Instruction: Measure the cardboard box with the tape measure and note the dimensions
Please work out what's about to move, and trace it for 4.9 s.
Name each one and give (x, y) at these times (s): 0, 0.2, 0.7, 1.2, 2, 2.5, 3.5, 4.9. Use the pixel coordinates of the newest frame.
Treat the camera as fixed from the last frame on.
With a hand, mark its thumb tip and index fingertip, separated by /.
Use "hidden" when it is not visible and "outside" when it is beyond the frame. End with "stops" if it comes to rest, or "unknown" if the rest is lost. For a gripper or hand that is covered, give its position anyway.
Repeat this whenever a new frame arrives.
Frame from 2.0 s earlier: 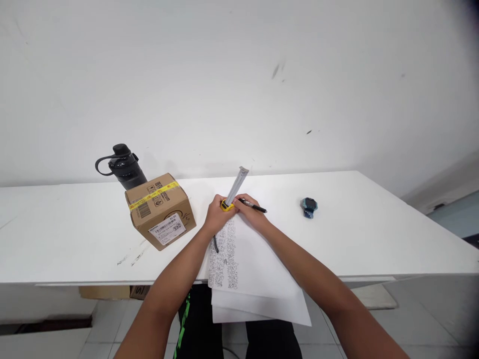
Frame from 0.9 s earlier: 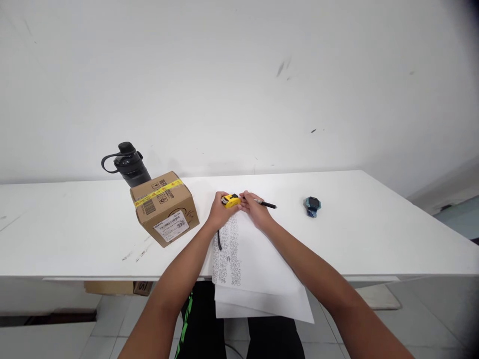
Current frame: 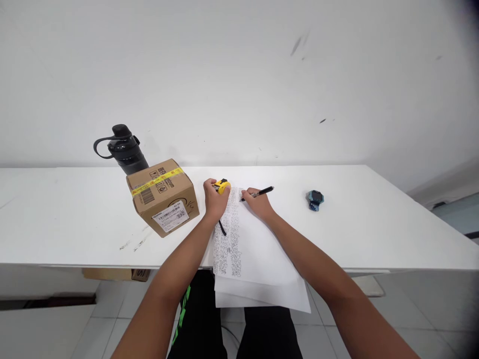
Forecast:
black pen: (258, 193) (258, 193) (259, 194) (260, 193) (260, 193) (259, 194) (257, 192) (245, 184)
left hand: (228, 188)/(215, 183) (225, 187)/(211, 181) (226, 187)/(210, 178) (228, 188)/(212, 177) (227, 187)/(212, 183) (225, 186)/(217, 180) (221, 185)/(211, 170) (224, 193)/(219, 176)
right hand: (242, 192)/(244, 201) (241, 192)/(244, 201) (243, 192)/(245, 201) (245, 191)/(248, 200) (245, 191)/(248, 200) (246, 192)/(249, 201) (256, 187)/(258, 179) (249, 187)/(248, 187)

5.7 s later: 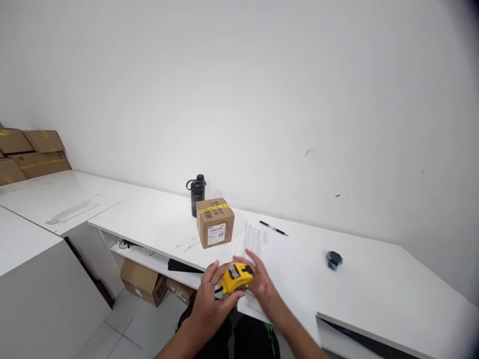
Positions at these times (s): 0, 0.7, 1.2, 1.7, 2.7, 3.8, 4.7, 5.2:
yellow tape measure: (237, 278) (275, 303) (206, 212) (220, 221) (226, 219) (211, 211) (205, 215) (207, 220)
small cardboard box with yellow tape and white label: (215, 222) (216, 232) (217, 244) (216, 241) (216, 241) (212, 245) stops
left hand: (234, 294)/(222, 263) (205, 240)/(212, 216) (206, 230)/(199, 220) (205, 228)/(203, 218) (203, 227)/(203, 219) unknown
right hand: (256, 271)/(249, 249) (274, 299)/(282, 285) (206, 217)/(202, 204) (220, 227)/(211, 215) (225, 225)/(219, 209) (206, 210)/(220, 195) (203, 216)/(203, 197) (205, 224)/(202, 207)

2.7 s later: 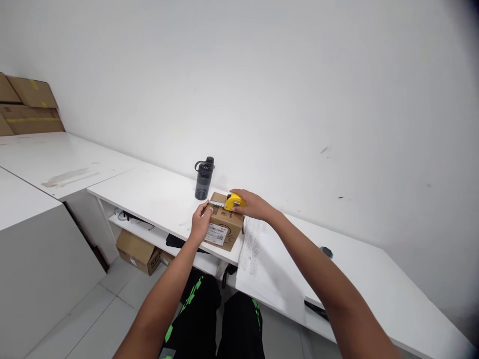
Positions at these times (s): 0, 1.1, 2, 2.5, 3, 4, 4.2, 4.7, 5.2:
yellow tape measure: (234, 202) (220, 193) (214, 196) (215, 201) (243, 221) (222, 206) (212, 196) (224, 203) (207, 208)
small cardboard box with yellow tape and white label: (223, 221) (220, 226) (219, 229) (219, 229) (219, 229) (219, 229) (219, 229) (203, 229) (210, 226)
right hand: (234, 208)/(229, 192) (216, 191)/(231, 178) (212, 197)/(215, 178) (214, 205)/(212, 188) (239, 226)/(241, 208) (219, 209)/(224, 191) (207, 200)/(214, 179) (223, 197)/(226, 191) (204, 206)/(216, 192)

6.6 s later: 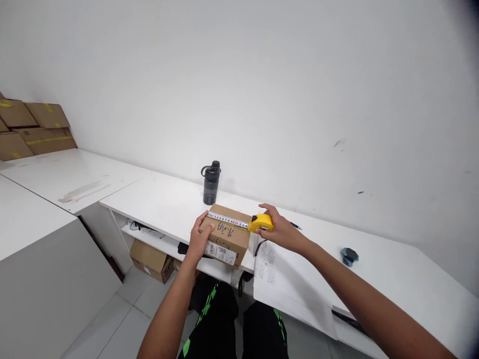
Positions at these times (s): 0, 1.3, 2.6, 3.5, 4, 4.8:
yellow tape measure: (260, 223) (284, 253) (256, 211) (263, 217) stops
black pen: (296, 225) (296, 225) (289, 214) (304, 234) stops
small cardboard box with yellow tape and white label: (227, 236) (224, 203) stops
left hand: (211, 223)/(207, 212) (265, 247)/(259, 238) (251, 200)/(258, 206) (262, 208)/(260, 206) (262, 207)/(262, 207) (264, 207)/(263, 209)
right hand: (258, 229)/(257, 207) (280, 254)/(286, 244) (295, 219)/(295, 221) (291, 224)/(281, 230) (284, 230)/(289, 240) (284, 230)/(287, 240)

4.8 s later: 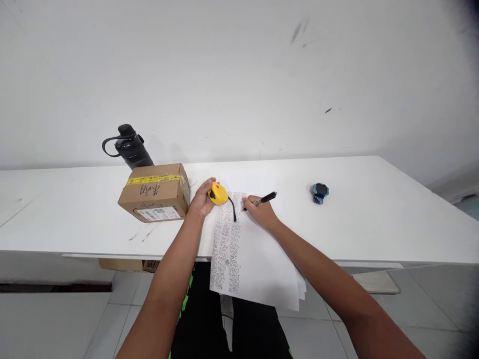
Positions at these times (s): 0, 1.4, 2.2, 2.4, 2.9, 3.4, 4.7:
yellow tape measure: (218, 193) (218, 194) (218, 195) (216, 195) (214, 196) (213, 201) (109, 193)
black pen: (260, 201) (261, 200) (263, 200) (260, 202) (249, 205) (236, 203) hidden
small cardboard box with yellow tape and white label: (155, 192) (155, 192) (155, 192) (155, 192) (155, 192) (155, 192) (156, 216)
left hand: (212, 180)/(213, 181) (213, 180)/(214, 181) (212, 181)/(214, 182) (211, 182)/(213, 182) (209, 183)/(212, 183) (216, 188)/(217, 187) (105, 207)/(112, 200)
right hand: (242, 200)/(248, 211) (245, 199)/(250, 211) (248, 193)/(251, 208) (245, 194)/(248, 206) (256, 199)/(248, 193) (249, 198)/(244, 188) (91, 196)/(111, 192)

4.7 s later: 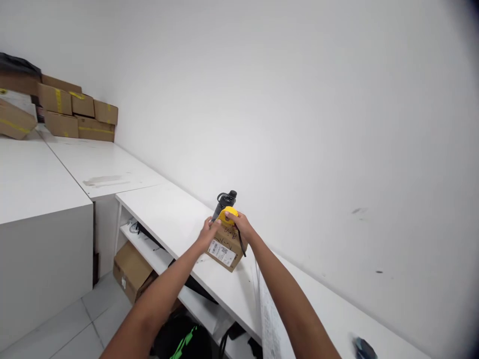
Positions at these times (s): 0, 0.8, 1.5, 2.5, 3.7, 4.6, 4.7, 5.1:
yellow tape measure: (229, 215) (225, 217) (233, 220) (265, 233) (268, 239) (264, 227) (265, 227) (256, 229)
small cardboard box with yellow tape and white label: (227, 244) (229, 247) (233, 245) (229, 238) (232, 243) (249, 261) stops
left hand: (219, 220)/(212, 216) (222, 227)/(218, 220) (222, 228)/(219, 222) (225, 221)/(221, 217) (226, 230)/(222, 225) (246, 252)/(234, 232) (247, 250)/(235, 230) (244, 233)/(247, 232)
right hand: (226, 212)/(226, 215) (223, 215)/(223, 215) (228, 219)/(229, 219) (263, 236)/(266, 237) (264, 247)/(268, 239) (260, 226)/(272, 221) (260, 228)/(269, 221) (253, 231)/(258, 219)

